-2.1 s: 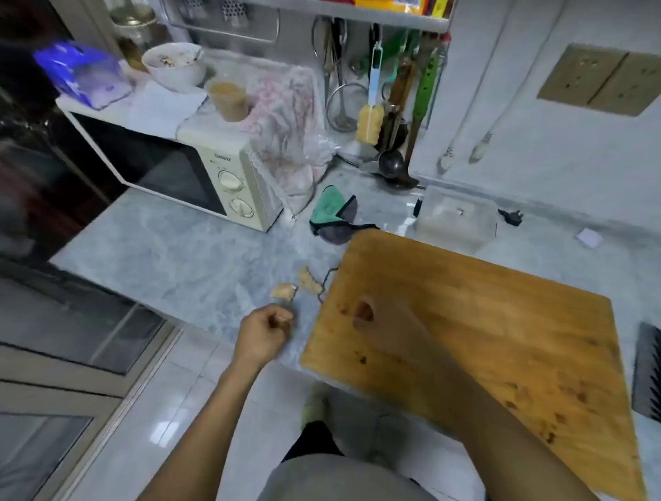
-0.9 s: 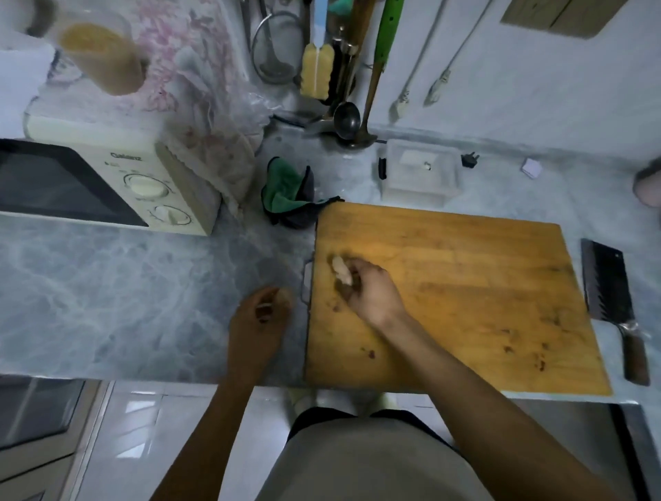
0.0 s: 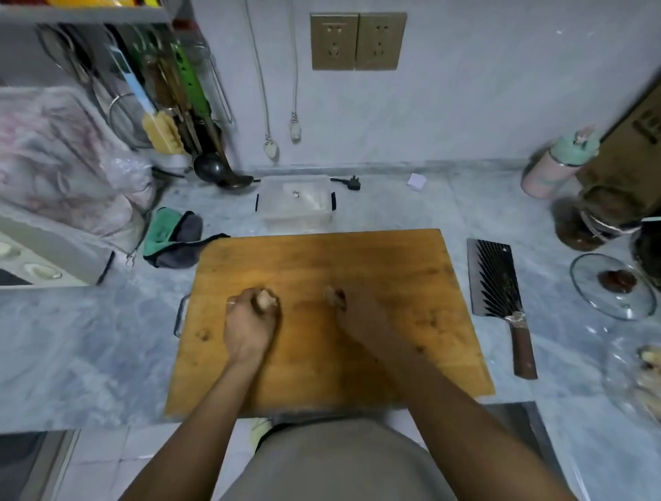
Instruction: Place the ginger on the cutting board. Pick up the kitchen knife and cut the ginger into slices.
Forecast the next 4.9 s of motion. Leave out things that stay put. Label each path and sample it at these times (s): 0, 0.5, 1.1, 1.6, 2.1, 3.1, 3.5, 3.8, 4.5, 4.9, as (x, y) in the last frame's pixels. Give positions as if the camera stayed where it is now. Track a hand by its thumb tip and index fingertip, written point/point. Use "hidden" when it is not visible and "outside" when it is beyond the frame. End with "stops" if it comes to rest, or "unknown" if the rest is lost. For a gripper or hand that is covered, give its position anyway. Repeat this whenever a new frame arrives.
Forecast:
long curved ginger piece: (334, 297) (317, 303) (322, 303) (322, 303) (322, 303) (319, 305) (324, 303) (323, 299) stops
black patterned cleaver: (498, 286) (498, 286) (498, 286) (495, 284) (421, 264) (343, 274) (332, 279) stops
left hand: (272, 300)/(261, 291) (275, 317)/(262, 292) (441, 319)/(446, 314) (458, 343)/(476, 345) (348, 330)/(357, 331) (320, 302)/(313, 303) (325, 306)/(315, 303) (335, 318)/(325, 305) stops
right hand: (332, 297)/(334, 302) (328, 310)/(331, 284) (492, 333)/(496, 333) (516, 337)/(518, 336) (442, 315)/(452, 326) (375, 304)/(375, 303) (365, 301)/(381, 327) (369, 293)/(395, 324) (374, 299)/(395, 331) (372, 303)/(379, 336)

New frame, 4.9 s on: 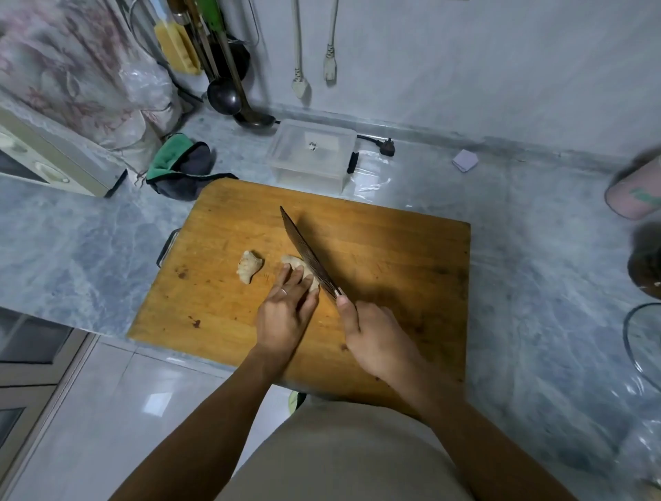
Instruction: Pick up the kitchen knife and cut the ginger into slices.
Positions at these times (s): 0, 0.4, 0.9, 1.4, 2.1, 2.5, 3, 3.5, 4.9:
long curved ginger piece: (302, 268) (301, 269) (301, 270) (301, 269) (299, 270) (299, 268) (302, 270) (301, 268) (320, 281)
black patterned cleaver: (308, 252) (305, 251) (298, 249) (301, 255) (317, 270) (328, 272) (312, 270) (300, 256) (347, 269)
left hand: (314, 291)/(308, 281) (313, 294)/(306, 282) (312, 292)/(307, 280) (313, 295)/(307, 279) (304, 293)/(302, 279) (315, 277)/(302, 274) (306, 283)/(301, 274) (306, 282)/(306, 274) (306, 287)/(319, 271)
right hand: (341, 291)/(342, 328) (339, 286)/(342, 328) (328, 288)/(331, 319) (330, 296)/(335, 331) (342, 289)/(340, 339) (356, 296)/(359, 348) (338, 303)/(343, 354) (325, 293)/(329, 334) (371, 300)/(372, 349)

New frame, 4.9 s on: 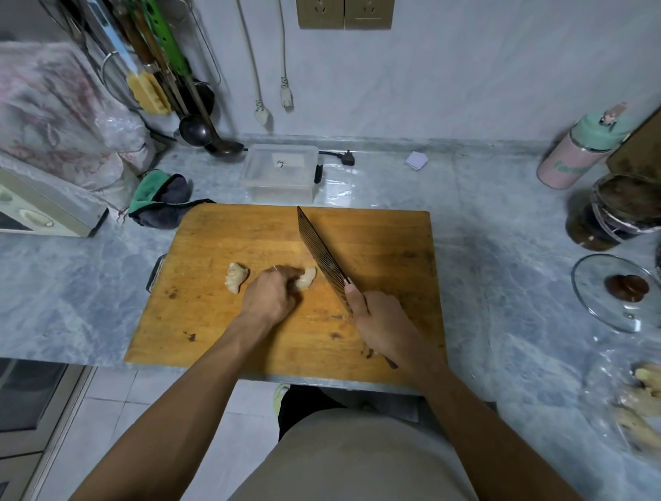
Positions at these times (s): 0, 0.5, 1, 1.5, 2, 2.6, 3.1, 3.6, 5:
black patterned cleaver: (323, 256) (316, 255) (322, 252) (299, 265) (298, 260) (301, 260) (298, 261) (301, 253) (298, 257)
left hand: (291, 286)/(301, 270) (304, 282)/(297, 273) (278, 301)/(298, 277) (294, 291)/(288, 271) (295, 299)/(291, 272) (299, 292)/(291, 271) (299, 291)/(290, 271) (297, 288)/(288, 272) (297, 289)/(295, 272)
right hand: (348, 280)/(356, 323) (340, 284)/(350, 327) (345, 277)/(353, 320) (331, 293)/(350, 329) (325, 290)/(338, 331) (330, 290)/(343, 334) (325, 293)/(333, 336) (324, 275)/(332, 320) (324, 288)/(331, 329)

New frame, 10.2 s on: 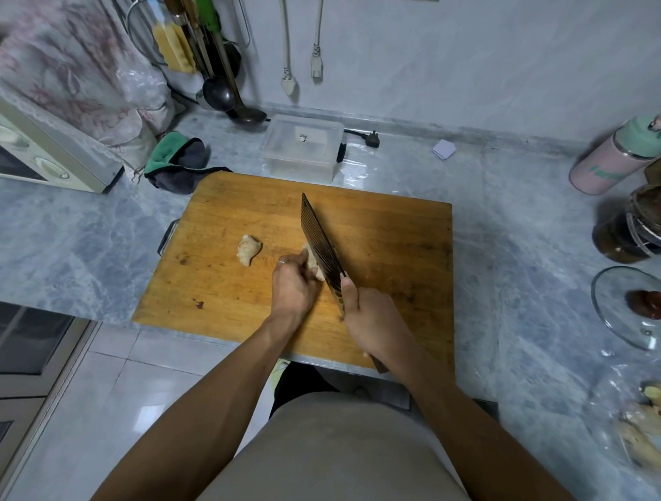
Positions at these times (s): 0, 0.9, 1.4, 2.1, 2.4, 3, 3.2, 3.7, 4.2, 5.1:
long curved ginger piece: (313, 264) (314, 265) (312, 263) (313, 264) (312, 263) (304, 257) (297, 263) (315, 267) (315, 263) (306, 252)
black patterned cleaver: (322, 246) (321, 245) (318, 242) (314, 241) (314, 238) (321, 244) (327, 252) (355, 260) (392, 260) (315, 236)
thin ginger slices: hidden hidden hidden (333, 255) (333, 255) (345, 270) (353, 271) (371, 272) (374, 267) (379, 259)
left hand: (304, 270)/(300, 256) (306, 271)/(301, 256) (306, 271)/(300, 256) (308, 273)/(310, 260) (310, 272)/(304, 253) (303, 268)/(290, 252) (289, 272)/(281, 259) (312, 276)/(303, 261) (313, 273)/(305, 259) (308, 259)/(301, 250)
right hand: (345, 273)/(347, 322) (347, 274)/(353, 321) (344, 278)/(341, 322) (335, 279)/(334, 318) (334, 272)/(335, 313) (341, 277)/(336, 325) (347, 276)/(339, 324) (374, 283)/(365, 330) (412, 288)/(401, 335) (335, 260)/(338, 306)

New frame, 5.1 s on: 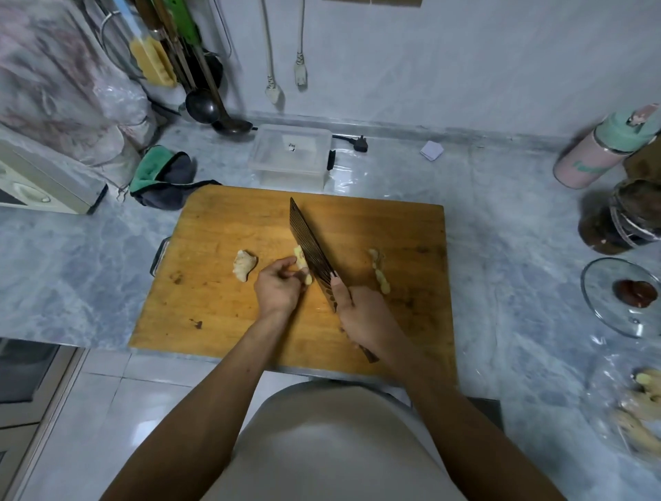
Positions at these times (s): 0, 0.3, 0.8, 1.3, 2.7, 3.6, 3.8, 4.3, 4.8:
black patterned cleaver: (313, 250) (308, 236) (301, 233) (300, 230) (315, 235) (326, 237) (335, 237) (386, 221) (376, 227)
left hand: (306, 270)/(298, 261) (299, 269)/(292, 249) (294, 270)/(292, 251) (293, 268)/(293, 251) (299, 263)/(290, 238) (298, 255)/(295, 244) (291, 261)/(296, 260) (343, 265)/(357, 264) (344, 259)/(356, 262)
right hand: (335, 273)/(340, 319) (330, 266)/(336, 311) (324, 268)/(332, 307) (323, 265)/(329, 306) (336, 260)/(336, 303) (349, 260)/(349, 301) (357, 260)/(358, 303) (406, 251)/(405, 296) (397, 255)/(394, 297)

